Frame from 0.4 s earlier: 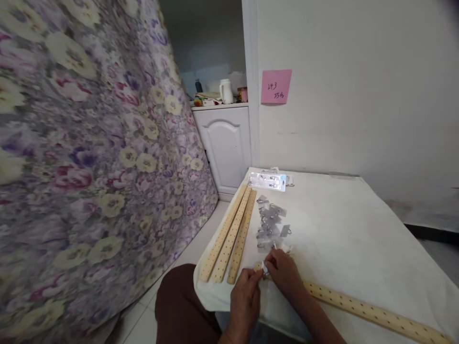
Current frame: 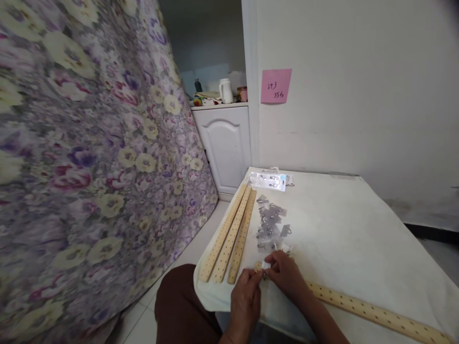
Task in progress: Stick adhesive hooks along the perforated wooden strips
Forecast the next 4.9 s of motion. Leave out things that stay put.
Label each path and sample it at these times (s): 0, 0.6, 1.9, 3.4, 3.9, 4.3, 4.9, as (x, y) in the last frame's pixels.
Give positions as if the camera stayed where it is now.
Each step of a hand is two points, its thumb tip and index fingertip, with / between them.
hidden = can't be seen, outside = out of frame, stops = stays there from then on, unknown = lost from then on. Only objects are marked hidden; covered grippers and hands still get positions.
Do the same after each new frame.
left hand: (255, 285)/(266, 271) (256, 284)/(266, 271) (256, 283)/(266, 273) (262, 281)/(265, 273) stops

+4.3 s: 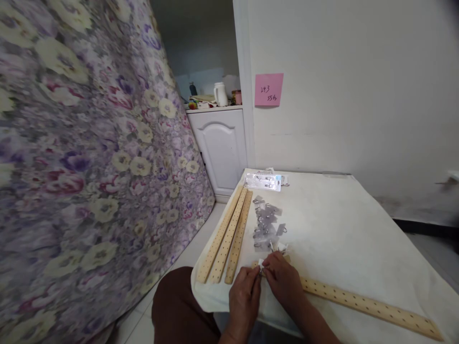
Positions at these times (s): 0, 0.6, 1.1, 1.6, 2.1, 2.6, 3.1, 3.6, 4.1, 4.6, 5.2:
perforated wooden strip: (337, 295) (337, 295) (337, 295) (335, 293) (332, 293) (326, 292) stops
white adhesive hook: hidden hidden hidden (285, 257) (285, 257) (285, 257) (285, 257) (288, 257) (304, 251) (313, 253) (295, 280)
white adhesive hook: hidden hidden hidden hidden hidden hidden hidden (285, 260) (301, 249) stops
left hand: (259, 280)/(263, 269) (257, 280)/(263, 270) (255, 280)/(260, 267) (251, 276)/(251, 266) (248, 277)/(249, 267) (249, 281)/(254, 282) (250, 281)/(255, 282) (251, 281)/(255, 281) (253, 280)/(257, 280) (267, 290)/(271, 289) (294, 284)/(294, 276)
right hand: (269, 268)/(264, 268) (269, 267)/(265, 270) (272, 269)/(266, 266) (313, 292)/(310, 278) (315, 293)/(309, 282) (310, 292)/(305, 282) (293, 257)/(287, 252) (293, 258)/(291, 258) (311, 255)/(306, 257) (320, 254)/(318, 255) (306, 294)/(298, 295)

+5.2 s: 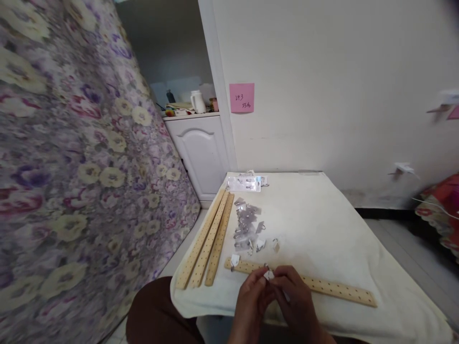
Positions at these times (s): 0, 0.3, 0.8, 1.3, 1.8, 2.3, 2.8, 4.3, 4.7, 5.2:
white adhesive hook: (269, 274) (268, 277) (267, 281) (270, 288) (273, 285) (270, 290) (267, 288) (270, 293) (273, 294) (274, 305)
left hand: (265, 276)/(267, 270) (268, 279)/(265, 276) (266, 280)/(264, 272) (270, 288)/(274, 284) (272, 290)/(271, 281) (267, 284)/(268, 284) (264, 282)/(261, 276) (265, 300)/(274, 297) (264, 303)/(274, 297) (271, 293)/(267, 292)
right hand: (277, 285)/(270, 286) (276, 290)/(270, 293) (274, 281)/(272, 280) (274, 286)/(271, 283) (276, 283)/(276, 281) (272, 288)/(274, 289) (272, 290)/(277, 293) (275, 286)/(271, 279) (275, 290)/(272, 278) (275, 300)/(272, 286)

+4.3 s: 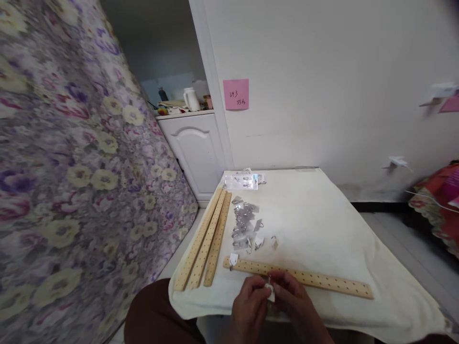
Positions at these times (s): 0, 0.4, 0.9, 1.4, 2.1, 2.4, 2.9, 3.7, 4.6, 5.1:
white adhesive hook: (270, 291) (272, 292) (273, 302) (269, 289) (250, 267) (247, 266) (247, 266) (249, 265) (255, 267) (254, 268)
left hand: (265, 299)/(273, 295) (264, 302)/(273, 295) (270, 291)/(267, 290) (263, 287)/(261, 289) (248, 291)/(251, 291) (244, 293)/(250, 290) (242, 292)/(247, 285) (245, 287)/(246, 273) (246, 290)/(253, 274) (245, 291)/(254, 274)
right hand: (274, 284)/(270, 277) (275, 288)/(271, 276) (275, 298)/(271, 284) (271, 290)/(272, 283) (256, 263)/(248, 260) (251, 263)/(243, 260) (253, 262)/(244, 260) (253, 260)/(247, 258) (259, 262)/(253, 260) (259, 262)/(253, 260)

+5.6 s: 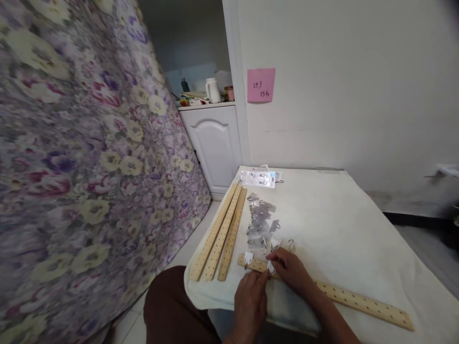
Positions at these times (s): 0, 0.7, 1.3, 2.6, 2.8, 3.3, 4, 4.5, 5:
left hand: (260, 290)/(270, 274) (266, 286)/(269, 272) (268, 281)/(269, 270) (267, 281)/(270, 273) (267, 281)/(269, 273) (266, 281)/(268, 270) (266, 281)/(269, 282) stops

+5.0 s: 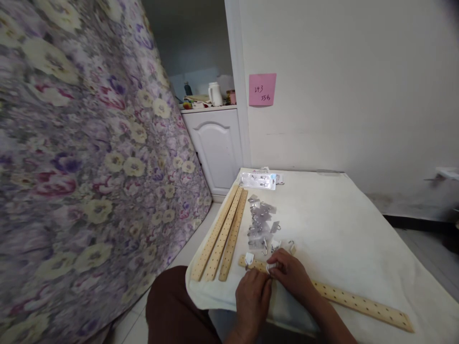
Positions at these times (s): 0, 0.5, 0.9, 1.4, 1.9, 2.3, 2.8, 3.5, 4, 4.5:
perforated wooden strip: (319, 289) (319, 289) (319, 289) (319, 289) (317, 289) (313, 285) (307, 283) stops
white adhesive hook: (292, 247) (292, 247) (292, 247) (292, 247) (292, 247) (292, 247) (292, 247) (300, 256) (298, 289) (295, 296)
left hand: (268, 281)/(270, 284) (267, 281)/(269, 283) (266, 282)/(269, 283) (265, 286)/(267, 287) (266, 289)/(266, 296) (266, 288)/(266, 296) (266, 286)/(266, 293) (271, 292)/(274, 296) (292, 287)/(286, 275) (293, 296)/(287, 296)
right hand: (275, 271)/(270, 266) (275, 271)/(270, 265) (277, 270)/(271, 261) (297, 279)/(292, 268) (308, 290)/(302, 281) (303, 286)/(297, 276) (301, 264)/(298, 256) (300, 261)/(297, 254) (301, 297)/(294, 282) (300, 301)/(295, 291)

